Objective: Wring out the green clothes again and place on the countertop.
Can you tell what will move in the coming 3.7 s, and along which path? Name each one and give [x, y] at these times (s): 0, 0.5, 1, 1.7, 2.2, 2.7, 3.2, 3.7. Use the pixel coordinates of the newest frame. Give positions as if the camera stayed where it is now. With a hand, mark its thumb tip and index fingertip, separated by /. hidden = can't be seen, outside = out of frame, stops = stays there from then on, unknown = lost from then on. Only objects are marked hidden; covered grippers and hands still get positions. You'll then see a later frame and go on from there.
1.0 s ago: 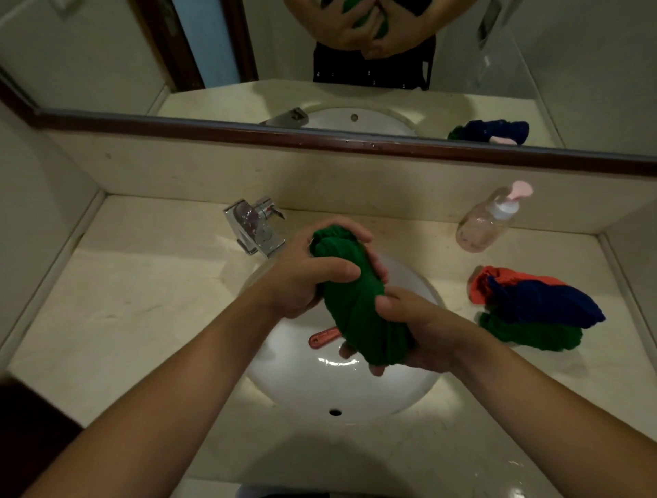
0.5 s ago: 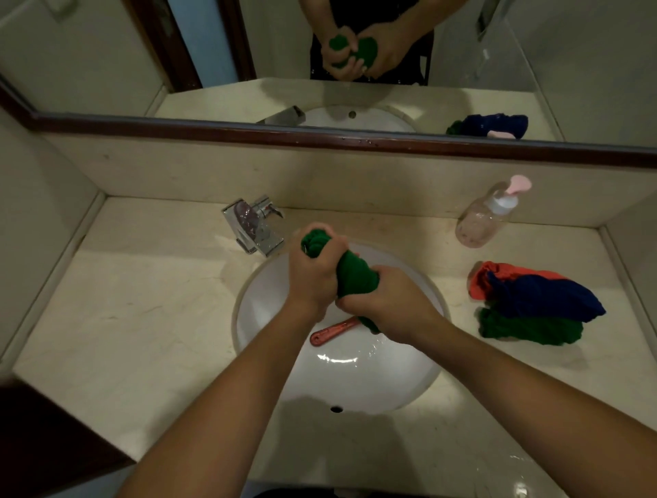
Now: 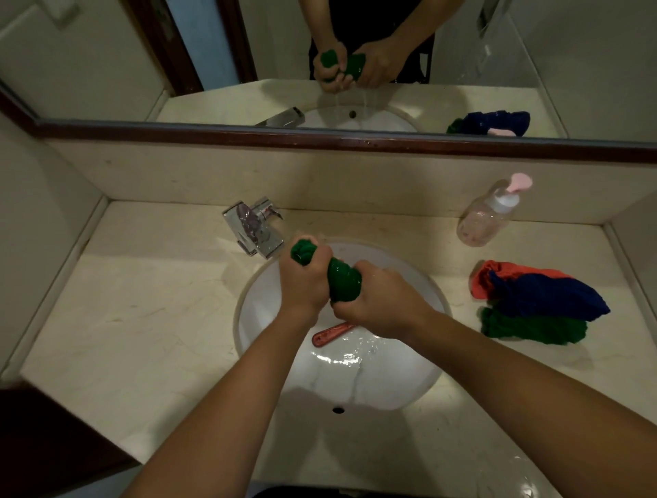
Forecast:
rolled green garment: [341, 278] [338, 300] [358, 290] [357, 247] [348, 261] [393, 277] [505, 344] [534, 356]
left hand: [328, 254]/[322, 256] [310, 250]/[327, 256] [347, 245]/[354, 240] [339, 216]/[343, 220] [339, 209]/[338, 229] [375, 237]/[376, 245] [486, 305]/[463, 300] [526, 331]/[486, 325]
right hand: [332, 307]/[348, 290] [333, 304]/[328, 297] [366, 264]/[339, 298] [359, 224]/[368, 251] [361, 233]/[352, 261] [415, 250]/[414, 260] [542, 314]/[536, 343] [571, 334]/[577, 341]

